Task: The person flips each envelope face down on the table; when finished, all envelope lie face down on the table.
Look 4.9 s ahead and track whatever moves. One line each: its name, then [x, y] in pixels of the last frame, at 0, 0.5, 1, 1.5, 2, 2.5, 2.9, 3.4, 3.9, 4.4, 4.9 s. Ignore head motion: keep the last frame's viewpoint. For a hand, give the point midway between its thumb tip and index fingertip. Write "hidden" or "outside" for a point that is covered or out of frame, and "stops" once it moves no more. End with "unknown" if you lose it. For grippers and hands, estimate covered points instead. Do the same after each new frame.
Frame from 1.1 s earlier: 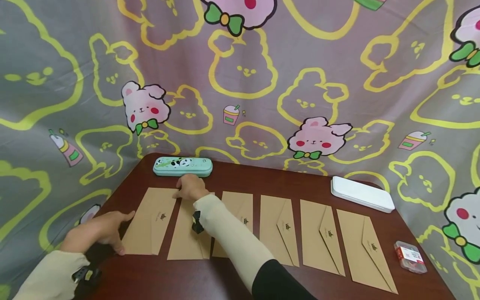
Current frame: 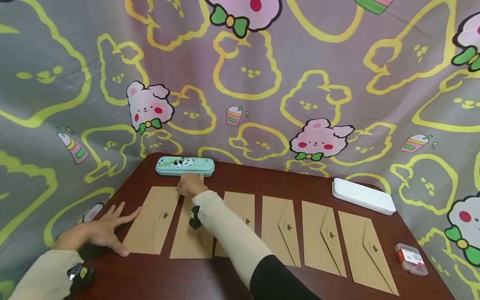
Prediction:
brown paper envelope: [154, 218] [155, 218] [154, 216] [156, 214] [160, 212] [162, 210] [158, 211] stops
left hand: [132, 228] [135, 228] [135, 228] [139, 229] [144, 230] [147, 232] [142, 231] [144, 213] [145, 211] [144, 214] [140, 214]
right hand: [179, 191] [180, 190] [178, 186] [178, 182] [181, 178] [178, 175] [178, 174] [178, 174] [178, 173] stops

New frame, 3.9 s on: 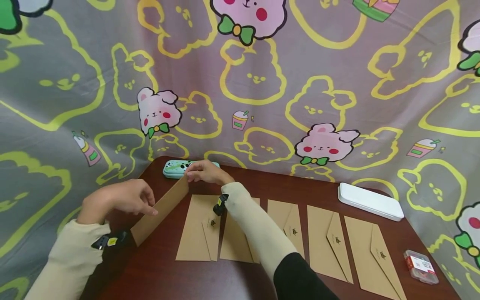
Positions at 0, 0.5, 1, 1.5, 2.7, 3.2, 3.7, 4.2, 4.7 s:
brown paper envelope: [162, 209] [164, 209] [164, 209] [164, 208] [163, 202] [165, 198] [165, 198] [162, 200] [160, 206]
left hand: [153, 211] [152, 214] [148, 215] [147, 212] [146, 206] [146, 205] [142, 206] [140, 209] [138, 214]
right hand: [185, 176] [185, 174] [184, 173] [185, 181] [191, 182] [195, 175] [195, 172] [192, 173] [189, 179]

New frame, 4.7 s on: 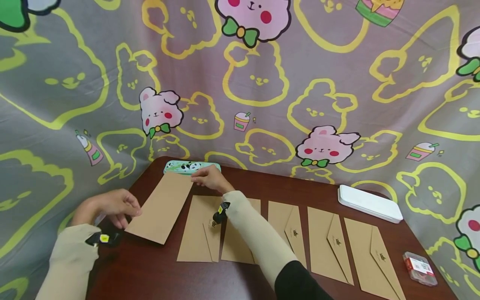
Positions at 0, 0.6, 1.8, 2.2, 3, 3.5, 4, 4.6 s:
left hand: [139, 214] [137, 218] [136, 221] [163, 202] [191, 237] [187, 238] stops
right hand: [190, 179] [188, 186] [185, 191] [193, 186] [225, 194] [220, 199] [222, 197] [224, 196]

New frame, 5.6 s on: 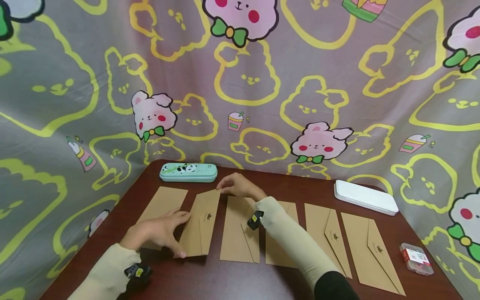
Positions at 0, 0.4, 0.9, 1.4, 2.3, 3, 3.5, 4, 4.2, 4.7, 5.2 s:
brown paper envelope: [200, 223] [196, 221] [191, 217] [195, 217] [196, 217] [196, 212] [194, 208] [194, 207] [195, 207] [200, 206] [202, 209]
left hand: [187, 234] [186, 219] [189, 214] [191, 221] [190, 221] [184, 216] [181, 210] [180, 209] [180, 209] [184, 212] [184, 216]
right hand: [218, 191] [217, 190] [215, 186] [214, 183] [211, 181] [217, 182] [220, 184] [221, 187] [222, 186] [226, 182] [226, 181]

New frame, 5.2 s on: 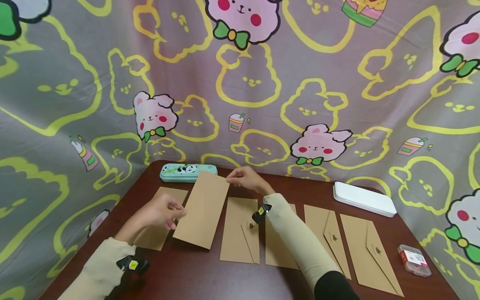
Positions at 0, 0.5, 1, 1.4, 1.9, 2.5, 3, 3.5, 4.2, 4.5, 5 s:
brown paper envelope: [203, 209] [202, 213] [200, 219] [199, 221] stops
left hand: [185, 216] [185, 220] [181, 227] [180, 230] [187, 222] [227, 221] [227, 241] [225, 249] [225, 247] [228, 243] [230, 243]
right hand: [226, 181] [225, 184] [221, 191] [219, 196] [219, 195] [252, 193] [258, 202] [256, 203] [259, 202] stops

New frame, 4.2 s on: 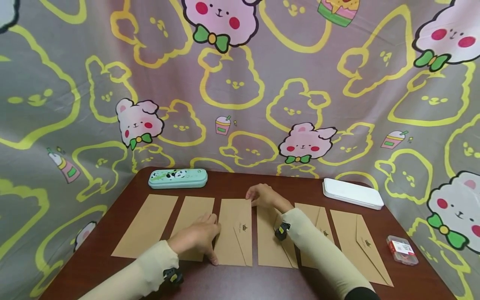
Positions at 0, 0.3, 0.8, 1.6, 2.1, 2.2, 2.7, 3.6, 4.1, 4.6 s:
brown paper envelope: [234, 231] [235, 231] [235, 232] [232, 229] [231, 229] [231, 228] [228, 224] [231, 222] stops
left hand: [216, 251] [219, 246] [221, 246] [222, 234] [223, 235] [224, 235] [220, 223] [227, 232] [222, 234] [217, 229]
right hand: [250, 203] [250, 203] [251, 203] [247, 197] [247, 195] [247, 194] [246, 192] stops

